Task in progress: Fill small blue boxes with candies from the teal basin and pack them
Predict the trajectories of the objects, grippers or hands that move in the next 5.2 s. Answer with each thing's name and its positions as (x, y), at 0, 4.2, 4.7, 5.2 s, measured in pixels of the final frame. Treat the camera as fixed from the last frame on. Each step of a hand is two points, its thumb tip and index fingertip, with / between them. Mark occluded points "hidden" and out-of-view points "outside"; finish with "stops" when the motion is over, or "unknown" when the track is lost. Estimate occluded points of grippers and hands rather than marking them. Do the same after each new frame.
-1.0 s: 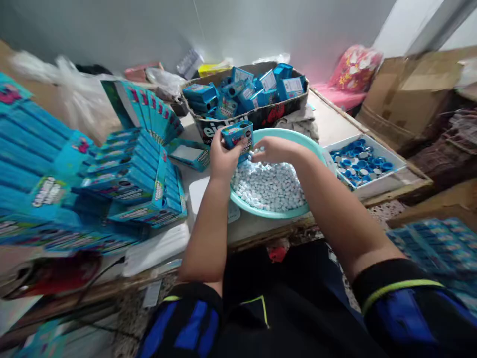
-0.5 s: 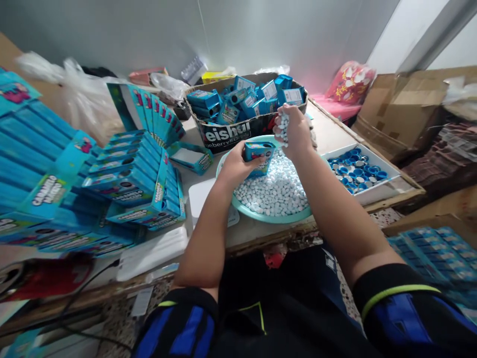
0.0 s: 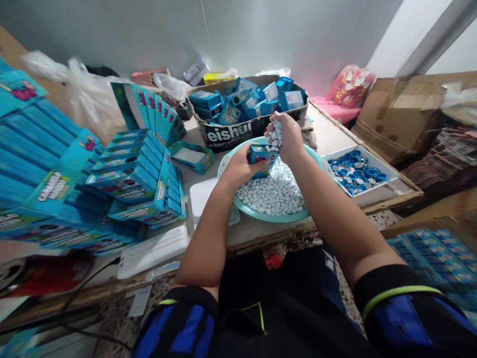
left hand: (270, 163)/(264, 148) (270, 171)/(259, 161) (268, 174)/(260, 159) (267, 167)/(257, 156)

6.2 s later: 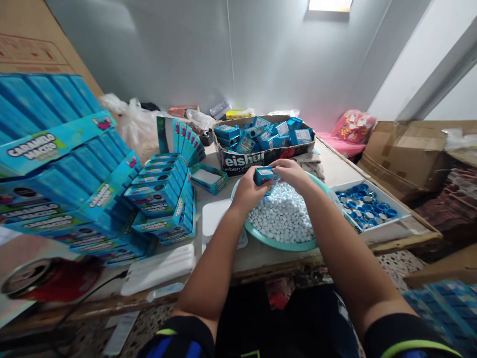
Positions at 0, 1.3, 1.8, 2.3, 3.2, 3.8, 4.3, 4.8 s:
small blue candy box: (265, 178) (223, 201) (223, 201) (223, 201) (223, 201) (224, 200) (220, 186) (235, 181)
left hand: (272, 181)/(266, 172) (216, 200)/(213, 184) (213, 190)/(211, 185) (213, 190)/(211, 186) (211, 189)/(209, 187) (224, 211)/(211, 185) (225, 200)/(214, 182) (231, 190)/(244, 184)
right hand: (272, 172)/(268, 169) (251, 205)/(247, 203) (252, 200)/(248, 201) (250, 201)/(251, 200) (251, 207)/(254, 205) stops

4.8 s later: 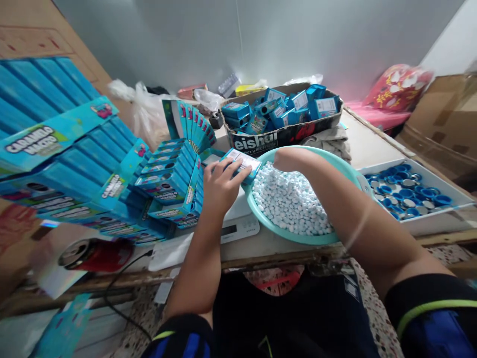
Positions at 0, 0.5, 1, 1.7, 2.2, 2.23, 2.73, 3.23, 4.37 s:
small blue candy box: (242, 165) (233, 169) (230, 190) (228, 202) stops
left hand: (240, 175)/(252, 168) (233, 181)/(227, 164) (232, 189)/(224, 174) (239, 191)/(233, 172) (240, 191)/(233, 173) (240, 189)/(232, 172) (216, 169)/(212, 158) (213, 168)/(210, 157) (225, 179)/(216, 170)

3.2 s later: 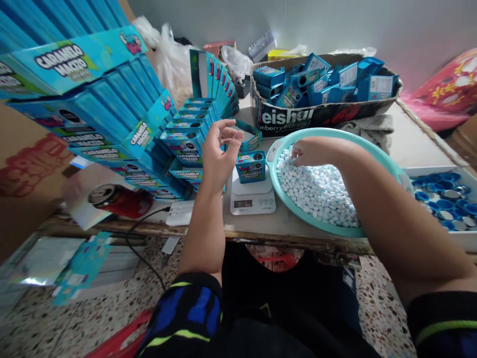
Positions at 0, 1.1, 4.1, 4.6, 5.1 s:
left hand: (242, 131)/(238, 120) (250, 148)/(241, 136) (266, 169)/(258, 160) (262, 172)/(259, 160) (264, 162)/(256, 155)
right hand: (295, 163)/(293, 162) (294, 168)/(295, 173) unknown

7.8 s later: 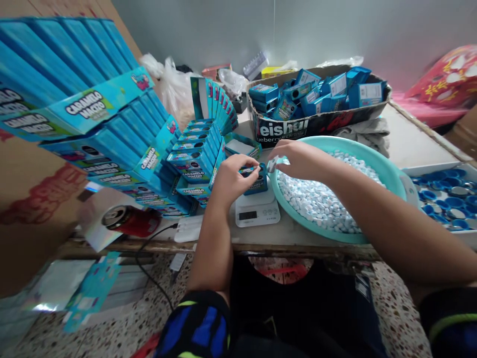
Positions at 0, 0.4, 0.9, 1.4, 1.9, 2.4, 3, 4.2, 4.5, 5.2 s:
left hand: (258, 169)/(259, 167) (258, 169)/(259, 169) (256, 162)/(255, 161) (257, 158)/(251, 159) (265, 166)/(259, 167) (261, 164)/(259, 166) (255, 159)/(257, 157) (263, 169)/(256, 169) (262, 170)/(259, 169) (263, 173)/(264, 170)
right hand: (279, 165)/(268, 167) (278, 165)/(268, 165) (284, 165)/(274, 161) (282, 175)/(280, 172) (285, 181)/(285, 179) (284, 181)/(282, 178) (283, 185)/(283, 180) (285, 188)/(288, 184) (286, 189)/(289, 182) (289, 184)/(289, 186)

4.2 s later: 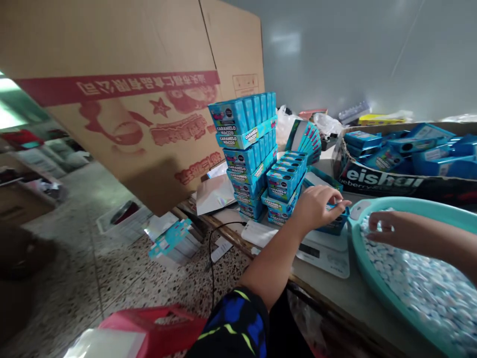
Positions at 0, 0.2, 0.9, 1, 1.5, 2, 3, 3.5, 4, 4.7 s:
left hand: (349, 205)/(339, 203) (347, 206)/(342, 204) (347, 209)/(348, 206) (349, 210)/(347, 208) (348, 205)/(346, 202) (346, 203)/(350, 199) (348, 193)/(340, 192) (356, 199)/(346, 198) (352, 199)/(348, 196) (362, 216)/(359, 204)
right hand: (367, 237)/(373, 235) (369, 239)/(375, 233) (375, 235)/(375, 237) (375, 235)/(376, 238) (377, 236)/(377, 237) (379, 234)/(371, 231) (372, 211)/(376, 220) (378, 214)/(373, 221) (378, 207)/(361, 206) (353, 208)/(348, 210)

